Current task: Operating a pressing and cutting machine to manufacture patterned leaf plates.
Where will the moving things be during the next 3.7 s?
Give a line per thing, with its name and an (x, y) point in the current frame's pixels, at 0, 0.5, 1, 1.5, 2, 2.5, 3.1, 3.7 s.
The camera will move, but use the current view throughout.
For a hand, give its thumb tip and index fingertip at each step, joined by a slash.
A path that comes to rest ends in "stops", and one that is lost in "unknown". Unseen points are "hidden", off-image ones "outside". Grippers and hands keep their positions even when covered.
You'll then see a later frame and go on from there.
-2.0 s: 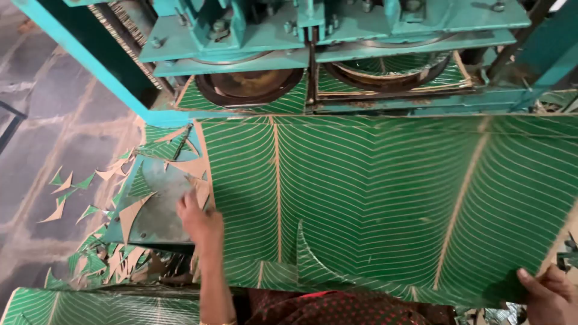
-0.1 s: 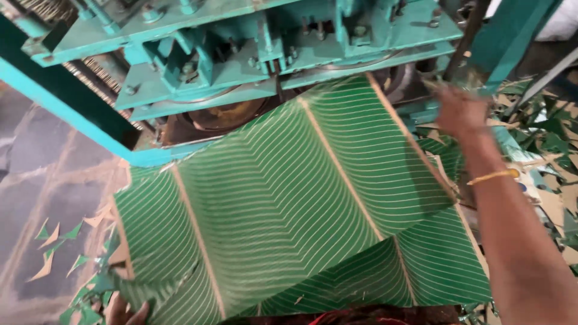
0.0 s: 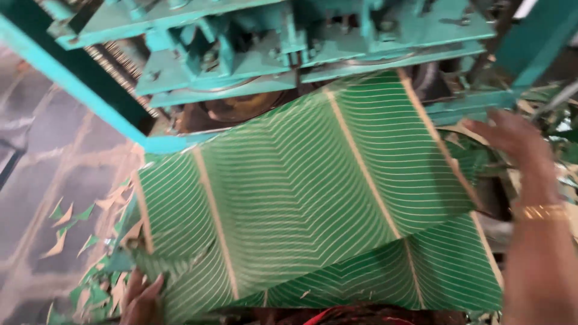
green leaf-patterned sheet: (294, 190) (348, 168) (327, 145) (322, 105) (320, 103) (321, 101) (315, 100) (315, 100)
curved green and brown offcut: (167, 265) (130, 226) (136, 248) stops
left hand: (165, 271)/(160, 252) (142, 242)/(130, 243) (178, 208)/(169, 196) (188, 134)/(187, 127) (191, 130)/(189, 124) (187, 131)/(183, 124) (269, 230)/(247, 210) (270, 231)/(247, 214)
right hand: (468, 132)/(487, 119) (503, 189)/(505, 190) (508, 157)/(514, 146) (475, 99)/(480, 96) (466, 97)/(470, 94) (466, 90)/(467, 94) (516, 200)/(543, 190) (517, 216)/(546, 204)

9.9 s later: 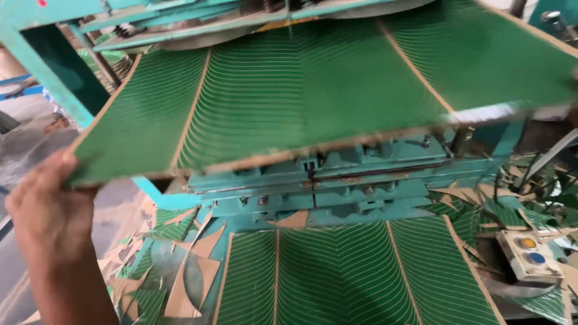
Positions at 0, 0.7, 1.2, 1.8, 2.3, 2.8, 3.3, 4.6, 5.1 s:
green leaf-patterned sheet: (303, 95) (298, 41) (293, 45) (299, 52) (300, 46) (300, 46) (300, 46) hidden hidden
left hand: (74, 170)/(75, 158) (119, 92)/(116, 91) (130, 83)/(124, 87) (132, 105)/(125, 97) (223, 204)/(195, 188) (276, 279)/(255, 261) (275, 283)/(253, 268) (295, 280)/(273, 264) outside

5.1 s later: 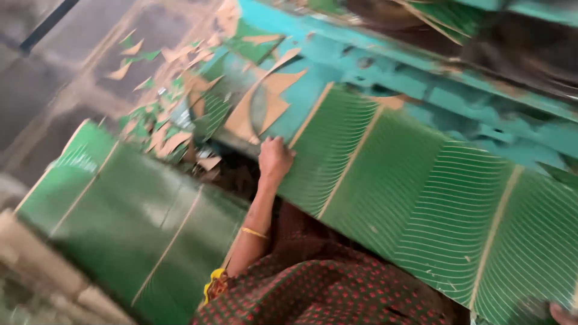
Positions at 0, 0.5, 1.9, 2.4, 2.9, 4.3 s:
stack of green leaf-patterned sheets: (126, 226) (126, 226) (165, 201) (166, 198) (171, 194) (185, 159)
left hand: (291, 151)/(283, 146) (187, 239)/(153, 256) (197, 250)/(182, 263) (178, 257)/(164, 265) (208, 252)/(183, 270) (151, 216)/(163, 203)

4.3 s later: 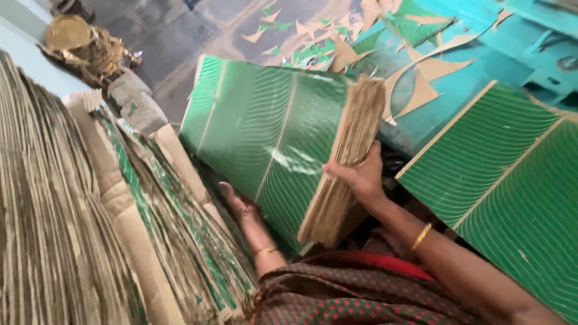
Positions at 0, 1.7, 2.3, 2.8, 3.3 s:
stack of green leaf-patterned sheets: (275, 140) (464, 150) stops
stack of green leaf-patterned sheets: hidden (267, 154) (285, 136) (278, 138) (248, 140)
left hand: (230, 187)/(240, 178) (280, 217)/(243, 228) (299, 197)/(274, 213) (286, 186)/(285, 200) (253, 177)/(248, 174)
right hand: (329, 163)/(356, 142) (399, 248)/(384, 222) (341, 178)/(344, 184) (336, 186)/(343, 185) (311, 176)/(305, 180)

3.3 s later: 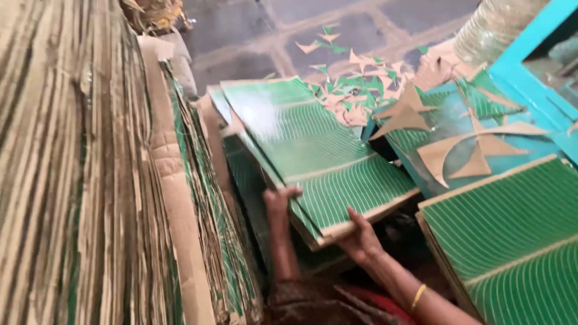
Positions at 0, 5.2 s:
stack of green leaf-patterned sheets: (307, 153) outside
right hand: (354, 213)/(341, 213) outside

